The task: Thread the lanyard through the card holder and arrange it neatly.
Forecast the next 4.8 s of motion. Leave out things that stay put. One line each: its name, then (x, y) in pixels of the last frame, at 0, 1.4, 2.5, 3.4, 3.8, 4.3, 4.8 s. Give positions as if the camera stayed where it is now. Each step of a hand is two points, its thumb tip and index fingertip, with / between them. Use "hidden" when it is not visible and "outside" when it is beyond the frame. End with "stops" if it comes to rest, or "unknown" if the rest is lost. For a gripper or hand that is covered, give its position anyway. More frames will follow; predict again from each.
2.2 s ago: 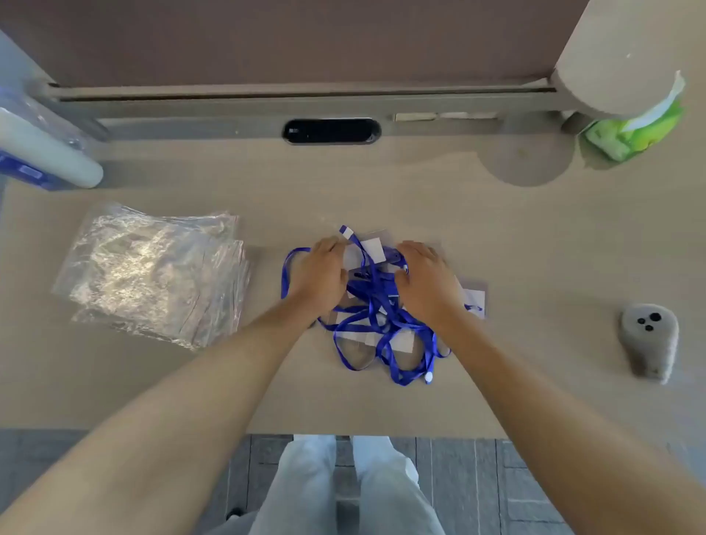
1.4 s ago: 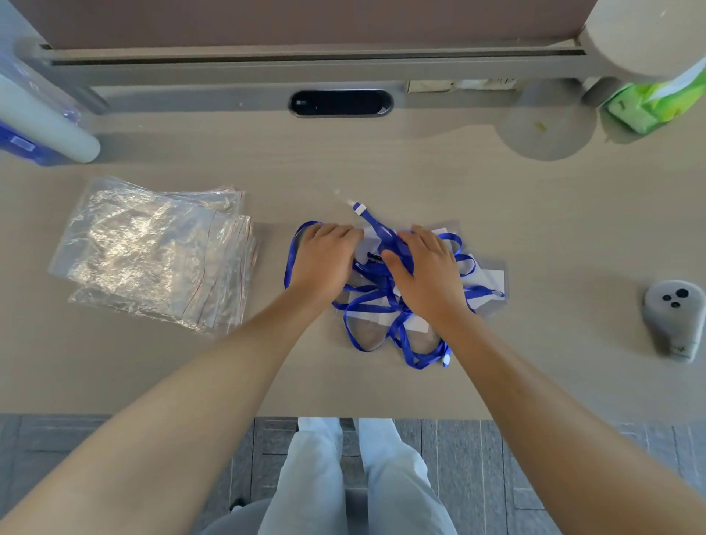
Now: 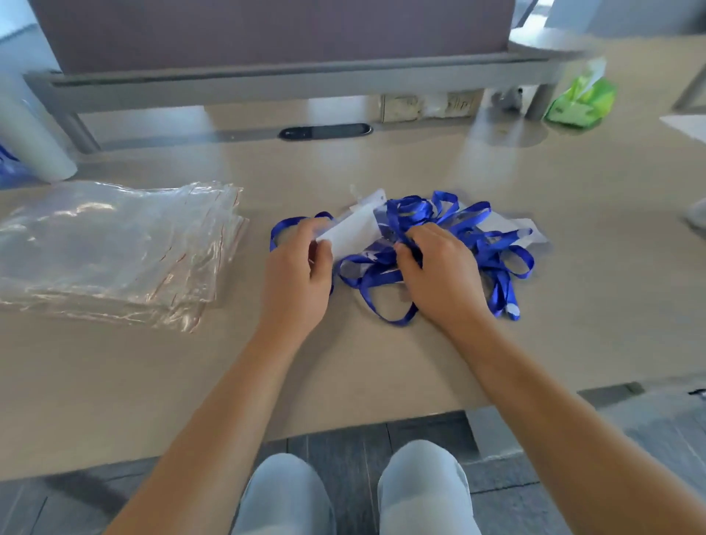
clear card holder with white card: (353, 228) (343, 240) (312, 285) (294, 287) (316, 285) (352, 271) (352, 274)
blue lanyard: hidden hidden hidden (345, 248) (376, 247) (373, 251) (379, 257)
left hand: (321, 244)/(331, 227) (304, 247)/(316, 232) (270, 285)/(286, 266) (253, 290)/(265, 270) (274, 285)/(290, 260) (317, 262)/(334, 235) (312, 259)/(335, 238)
right hand: (406, 244)/(419, 262) (446, 220)/(446, 227) (382, 220)/(383, 217) (362, 243)/(357, 248) (372, 229)/(377, 232) (375, 265)/(378, 256) (350, 261)/(361, 255)

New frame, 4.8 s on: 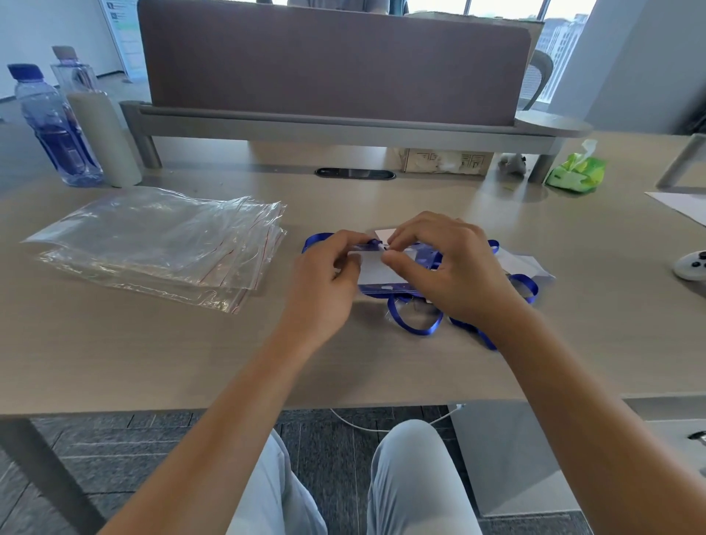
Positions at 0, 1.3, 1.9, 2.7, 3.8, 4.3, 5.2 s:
clear card holder with white card: (382, 271) (382, 282) (387, 287) (388, 249) (369, 255) (390, 282) (352, 226)
blue lanyard: (408, 254) (401, 262) (394, 264) (361, 241) (363, 250) (378, 262) (352, 253)
left hand: (349, 256)/(370, 241) (352, 268)/(365, 261) (392, 280)/(390, 261) (365, 243)/(365, 240) (348, 245)/(350, 237) (356, 270)/(369, 261) (323, 225)/(330, 224)
right hand: (385, 254)/(392, 253) (390, 269)/(389, 260) (396, 270)/(398, 267) (446, 230)/(425, 231) (388, 231)/(393, 253) (389, 222)/(399, 233) (388, 278)/(386, 267)

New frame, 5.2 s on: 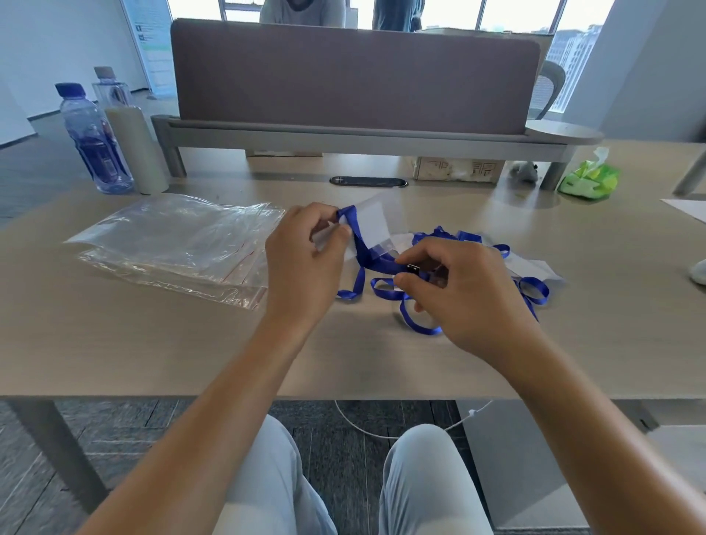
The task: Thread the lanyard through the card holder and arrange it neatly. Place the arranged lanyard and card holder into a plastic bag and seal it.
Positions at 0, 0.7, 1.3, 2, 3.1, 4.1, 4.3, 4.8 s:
clear card holder with white card: (366, 226) (384, 267) (387, 273) (355, 273) (302, 281) (278, 230) (272, 232) (271, 257)
blue lanyard: (366, 252) (380, 266) (380, 272) (363, 284) (297, 290) (266, 224) (261, 225) (274, 251)
clear zip plastic bag: (182, 238) (182, 238) (182, 238) (182, 238) (182, 238) (169, 222) (171, 220) (169, 263)
left hand: (339, 225)/(345, 224) (368, 250)/(371, 249) (375, 259)/(379, 255) (362, 263)/(359, 256) (284, 271)/(284, 264) (222, 218)/(224, 224) (225, 219)/(231, 228) (256, 241)/(256, 244)
right hand: (401, 275)/(398, 265) (408, 249)/(400, 243) (395, 242)/(407, 230) (372, 269)/(375, 262) (309, 268)/(302, 257) (289, 210)/(290, 217) (281, 210)/(283, 217) (269, 227)/(276, 249)

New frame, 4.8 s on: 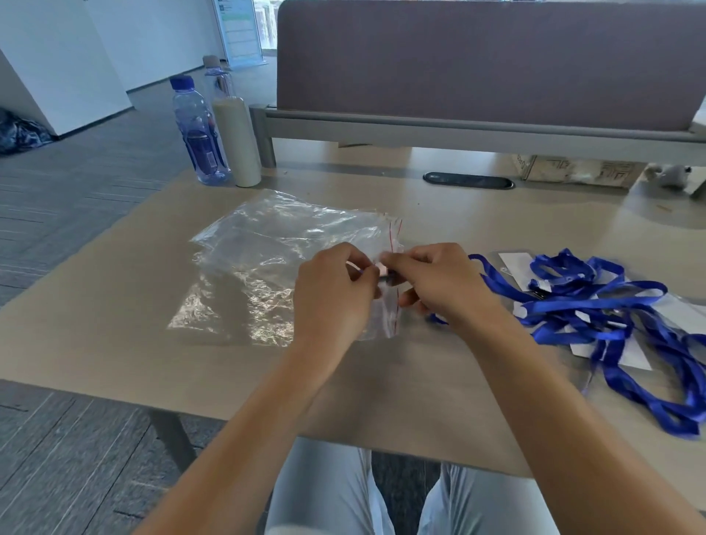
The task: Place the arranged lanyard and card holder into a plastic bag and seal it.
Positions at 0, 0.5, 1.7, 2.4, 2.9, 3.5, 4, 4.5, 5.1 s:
clear card holder with white card: (384, 283) (393, 311) (433, 325) (517, 322) (556, 313) (574, 290) (557, 292) (562, 299) (564, 307)
blue lanyard: (388, 278) (405, 299) (416, 325) (528, 323) (551, 312) (569, 289) (557, 292) (560, 294) (561, 305)
clear zip plastic bag: (285, 287) (296, 308) (383, 357) (530, 302) (579, 266) (621, 216) (607, 232) (629, 238) (639, 242)
left hand: (372, 268)/(373, 271) (387, 268)/(387, 274) (370, 241)/(378, 234) (472, 162)/(482, 159) (588, 103)/(600, 97) (624, 46)/(636, 46) (620, 71)/(628, 75) (630, 87)/(624, 97) (628, 85)/(622, 95)
right hand: (386, 252)/(388, 274) (405, 317)/(407, 326) (488, 293)/(498, 276) (704, 211)/(705, 196) (621, 122)/(617, 120) (645, 68)/(649, 73) (647, 96)/(652, 105) (678, 125)/(682, 132) outside

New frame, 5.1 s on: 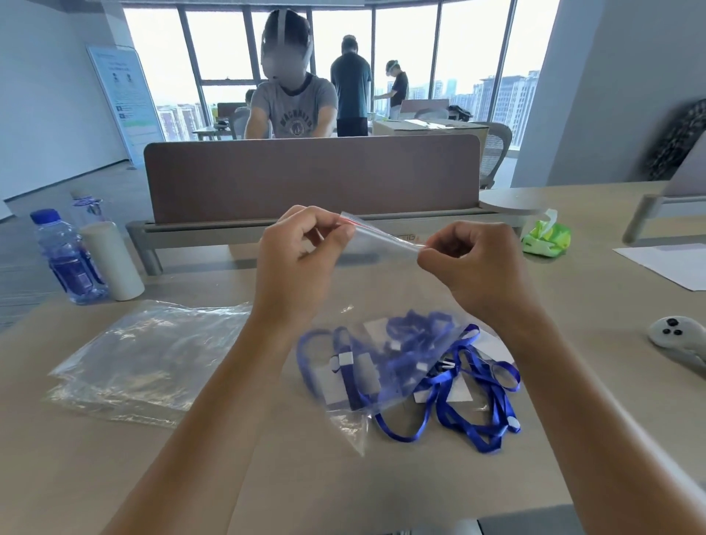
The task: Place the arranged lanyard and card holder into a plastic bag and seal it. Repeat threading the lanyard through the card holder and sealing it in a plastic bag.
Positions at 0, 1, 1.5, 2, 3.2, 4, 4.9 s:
clear card holder with white card: (351, 378) (379, 374) (381, 355) (460, 376) (635, 420) (641, 397) (641, 397)
blue lanyard: (349, 377) (384, 373) (389, 347) (471, 364) (632, 401) (639, 386) (639, 386)
clear zip plastic bag: (373, 325) (389, 306) (378, 270) (467, 286) (594, 365) (617, 361) (617, 361)
clear card holder with white card: hidden (501, 347) (501, 347) (501, 347) (501, 347) (497, 346) (489, 338)
left hand: (347, 225)/(348, 231) (328, 195)/(333, 200) (291, 151)/(297, 144) (368, 191)/(383, 184) (521, 291)/(525, 293) (456, 346)/(450, 334) (473, 360)/(479, 340)
right hand: (420, 253)/(425, 258) (474, 233)/(486, 248) (479, 171)/(479, 180) (577, 175)/(579, 184) (615, 279)/(609, 281) (502, 346)/(509, 334) (514, 351)/(508, 344)

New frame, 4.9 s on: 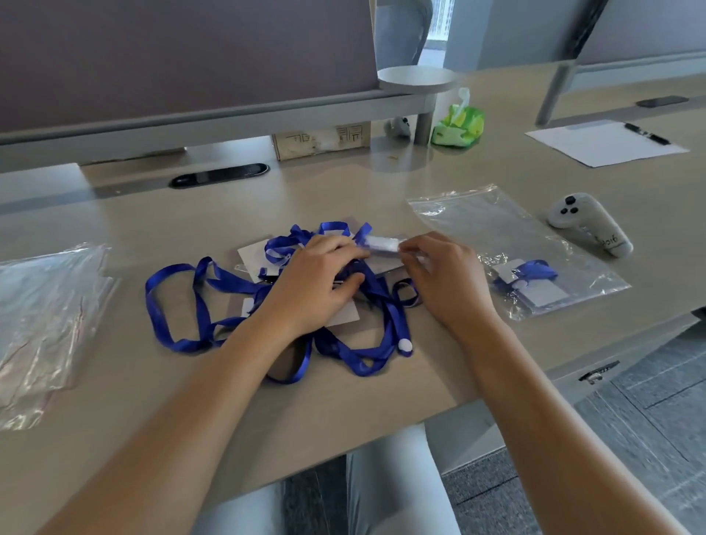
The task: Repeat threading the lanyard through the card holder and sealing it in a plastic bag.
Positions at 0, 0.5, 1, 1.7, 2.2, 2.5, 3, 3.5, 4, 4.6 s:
clear card holder with white card: (382, 245) (369, 249) (335, 266) (348, 345) (345, 350) (343, 355) (351, 354) (352, 360) stops
blue lanyard: (370, 329) (370, 329) (365, 330) (384, 299) (340, 303) (332, 303) (332, 304) (336, 313) (345, 312) (346, 312)
left hand: (359, 273)/(367, 249) (338, 248)/(343, 241) (293, 259)/(296, 266) (307, 339)/(313, 343) (313, 347)/(324, 334) (310, 351)/(318, 311) (312, 351)/(324, 325) (312, 356)/(325, 339) (336, 368)/(331, 341) (352, 367)/(353, 349)
right hand: (406, 255)/(401, 249) (401, 244)/(390, 230) (397, 315)/(420, 320) (449, 321)/(443, 328) (372, 332)/(376, 332) (357, 343)/(357, 341) (368, 336)/(347, 325) (339, 353)/(337, 343) (351, 361)/(345, 352) (362, 364)/(353, 351)

